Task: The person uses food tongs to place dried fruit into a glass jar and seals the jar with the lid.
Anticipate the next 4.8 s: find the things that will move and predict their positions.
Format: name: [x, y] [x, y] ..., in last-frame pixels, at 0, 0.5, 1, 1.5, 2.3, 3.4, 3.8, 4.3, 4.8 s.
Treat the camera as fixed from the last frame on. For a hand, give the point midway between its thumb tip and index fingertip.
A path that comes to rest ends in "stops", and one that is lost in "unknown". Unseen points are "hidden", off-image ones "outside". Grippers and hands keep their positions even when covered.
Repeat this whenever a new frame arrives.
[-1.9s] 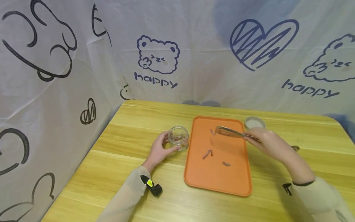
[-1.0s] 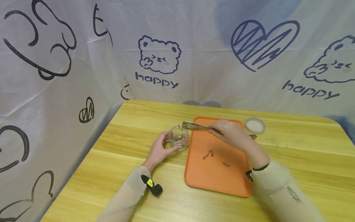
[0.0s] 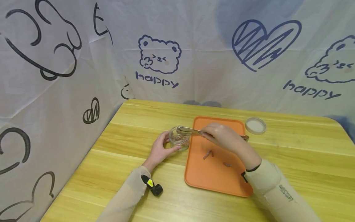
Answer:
metal food tongs: [207, 134] [209, 133] [228, 135] [254, 147] [263, 164] [245, 141] [224, 131] [211, 131] [208, 132]
short dried fruit strip: [227, 165] [227, 165] [227, 165] [227, 165] [227, 165] [210, 141] [191, 130] [180, 131] hidden
right hand: [199, 134] [201, 133] [218, 135] [239, 145] [249, 162] [232, 141] [213, 131] [201, 132] [199, 132]

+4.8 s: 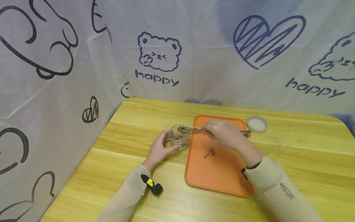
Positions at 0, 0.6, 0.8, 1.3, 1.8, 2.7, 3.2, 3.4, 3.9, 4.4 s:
metal food tongs: [209, 131] [228, 131] [237, 136] [244, 145] [242, 146] [240, 148] [239, 148] [241, 143] [228, 128] [210, 126]
long bent dried fruit strip: [209, 153] [209, 153] [209, 153] [209, 153] [209, 154] [209, 158] [208, 154] [207, 147] [195, 131] [180, 129]
right hand: [200, 132] [217, 131] [225, 136] [232, 144] [231, 146] [230, 147] [229, 146] [229, 142] [217, 127] [201, 127]

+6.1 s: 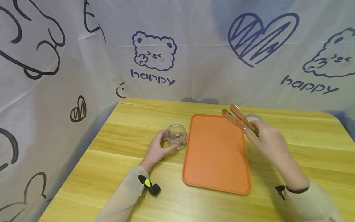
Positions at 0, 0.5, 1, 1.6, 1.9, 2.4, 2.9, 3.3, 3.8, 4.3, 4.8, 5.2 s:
metal food tongs: [253, 131] [265, 137] [269, 150] [266, 160] [262, 161] [258, 161] [246, 159] stops
round white jar lid: [254, 118] [254, 118] [254, 118] [254, 118] [254, 118] [254, 118] [254, 118] [249, 122] [237, 116] [216, 120] [191, 131] [184, 131]
right hand: [241, 128] [254, 133] [257, 145] [254, 155] [253, 156] [253, 145] [249, 118] [247, 121] [237, 114] [217, 119] [194, 128] [186, 128]

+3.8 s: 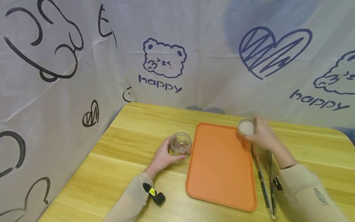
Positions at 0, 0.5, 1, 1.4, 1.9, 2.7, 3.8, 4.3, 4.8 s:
small glass jar: [181, 145] [180, 146] [180, 146] [180, 147] [178, 150] [179, 152] [179, 152] [180, 149] [182, 154]
round white jar lid: [247, 128] [227, 130] [202, 141] [196, 140] [188, 144] [187, 148] [186, 149] [186, 145] [188, 151]
right hand: [244, 124] [224, 128] [201, 136] [192, 136] [185, 142] [183, 145] [187, 145] [186, 143] [189, 145]

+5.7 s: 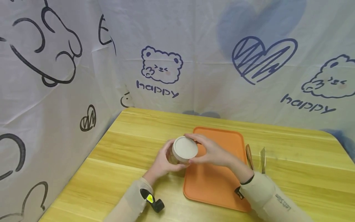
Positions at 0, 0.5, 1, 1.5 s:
round white jar lid: [185, 149] [183, 141] [181, 143] hidden

